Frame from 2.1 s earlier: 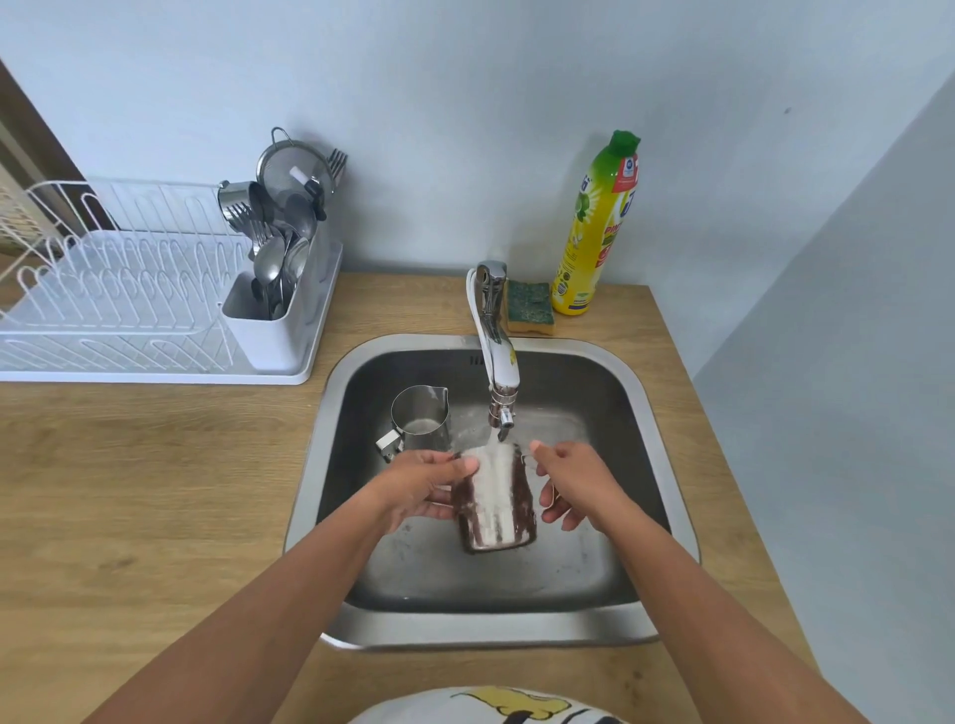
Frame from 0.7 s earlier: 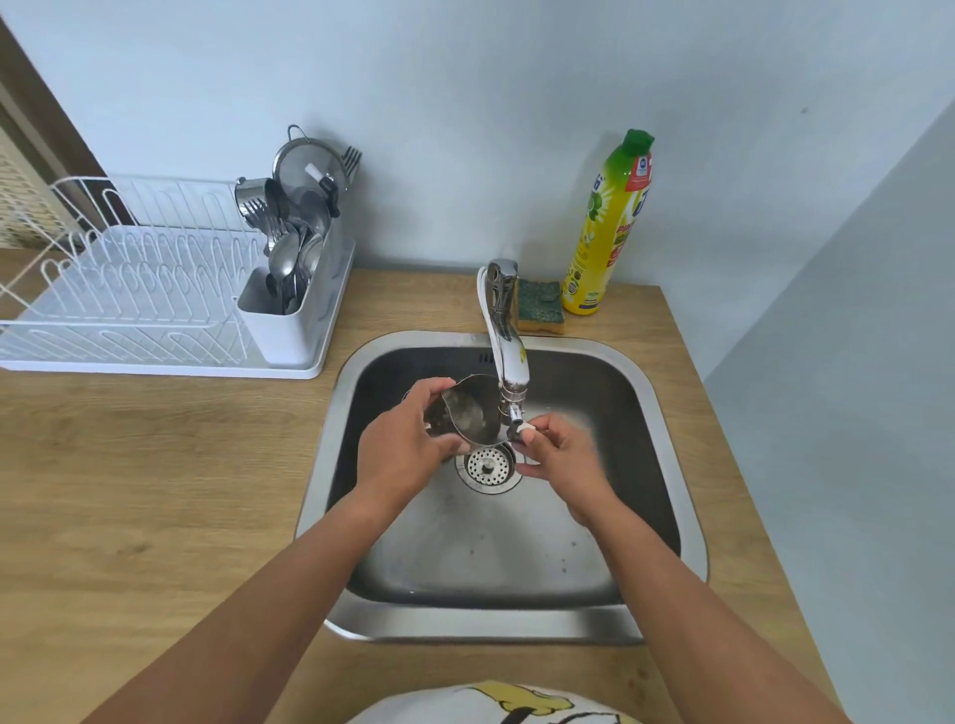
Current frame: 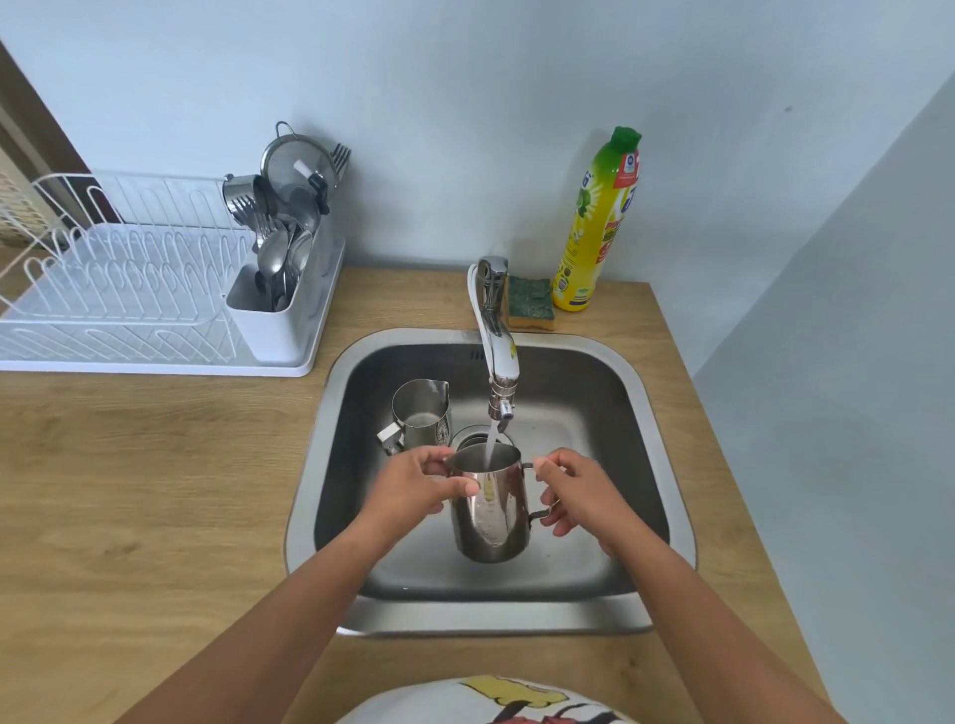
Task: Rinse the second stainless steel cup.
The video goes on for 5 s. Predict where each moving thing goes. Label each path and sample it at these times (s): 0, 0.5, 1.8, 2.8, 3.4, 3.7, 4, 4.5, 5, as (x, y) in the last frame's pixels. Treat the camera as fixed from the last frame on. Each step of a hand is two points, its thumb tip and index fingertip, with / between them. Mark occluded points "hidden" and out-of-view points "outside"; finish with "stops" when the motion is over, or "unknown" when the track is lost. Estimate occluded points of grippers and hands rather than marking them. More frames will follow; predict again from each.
large stainless steel cup: (489, 502) (492, 456) (496, 475) (489, 494) (497, 499) (515, 493) (517, 456) (478, 425) (465, 483)
left hand: (475, 493)/(457, 457) (484, 474)/(468, 417) (491, 461)/(474, 423) (484, 431)/(462, 465) (485, 469)/(473, 460) (485, 497)/(477, 465) (490, 488)/(482, 439) (473, 452)/(456, 393) (462, 453)/(447, 432)
right hand: (536, 460)/(537, 481) (549, 450)/(541, 460) (556, 450)/(547, 460) (540, 454)/(533, 478) (546, 452)/(537, 481) (547, 453)/(544, 471) (559, 445)/(552, 456) (529, 438)/(522, 447) (522, 444)/(511, 464)

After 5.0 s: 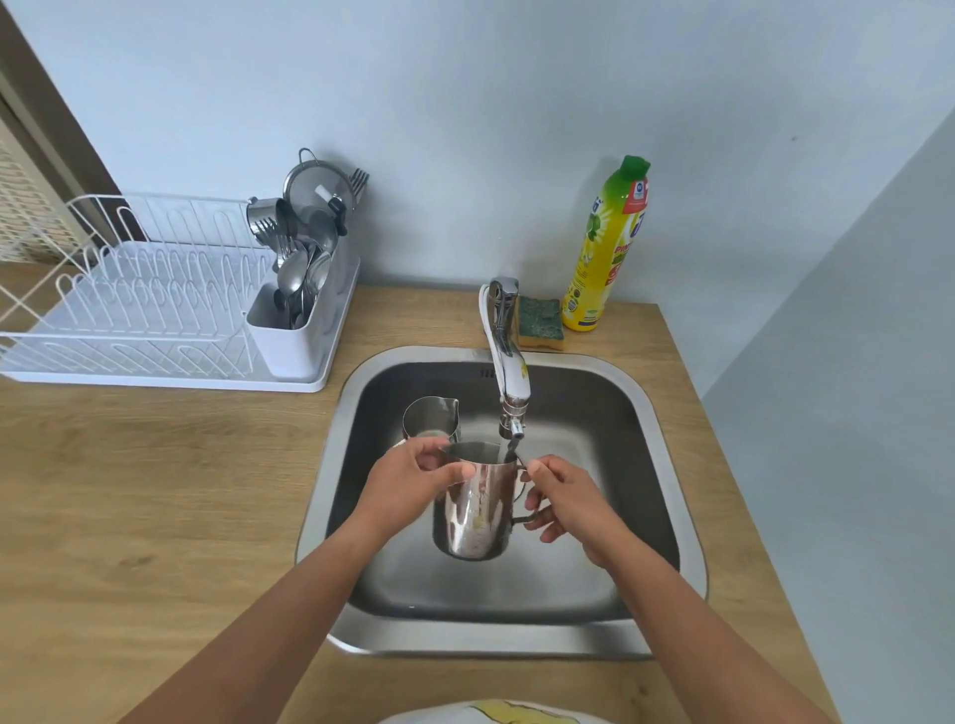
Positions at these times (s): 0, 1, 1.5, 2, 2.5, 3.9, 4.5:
large stainless steel cup: (475, 502) (492, 491) (496, 483) (499, 495) (497, 499) (499, 494) (503, 492)
left hand: (472, 471)/(458, 450) (493, 479)/(471, 437) (487, 495)/(472, 445) (493, 488)/(472, 446) (490, 489)/(470, 449) (488, 449)/(485, 463) (471, 436)/(470, 440)
right hand: (532, 463)/(521, 483) (550, 469)/(539, 482) (548, 478)/(539, 488) (552, 475)/(545, 484) (551, 480)/(542, 487) (548, 459)/(538, 473) (546, 479)/(543, 494)

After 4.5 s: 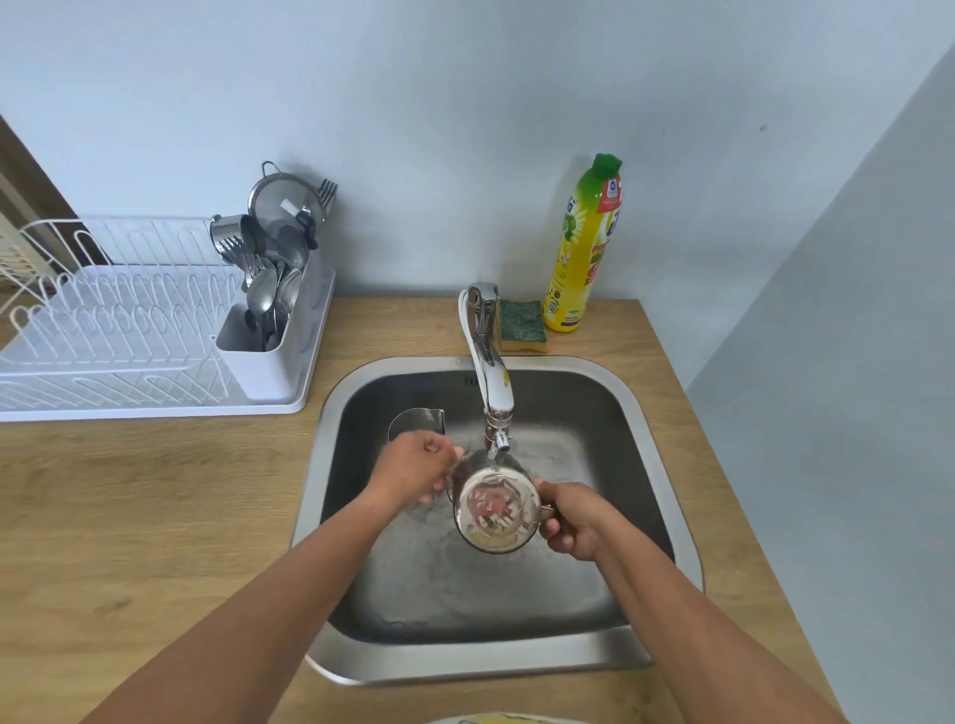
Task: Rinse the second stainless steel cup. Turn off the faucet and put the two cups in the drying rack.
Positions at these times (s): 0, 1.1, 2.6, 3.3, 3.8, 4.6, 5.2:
large stainless steel cup: (494, 503) (493, 510) (549, 493) (577, 546) (472, 592) (99, 259) (110, 273)
small stainless steel cup: (417, 443) (417, 443) (423, 490) (388, 551) (216, 677) outside outside
left hand: (457, 448)/(457, 452) (475, 332)/(471, 299) (414, 519)/(426, 511) (392, 504)/(399, 518) (242, 575)/(265, 588) outside outside
right hand: (537, 486)/(535, 502) (548, 476)/(539, 504) (542, 551)/(528, 533) (594, 546)/(588, 559) (568, 583)/(545, 634) (113, 304)/(87, 326) (111, 324)/(115, 329)

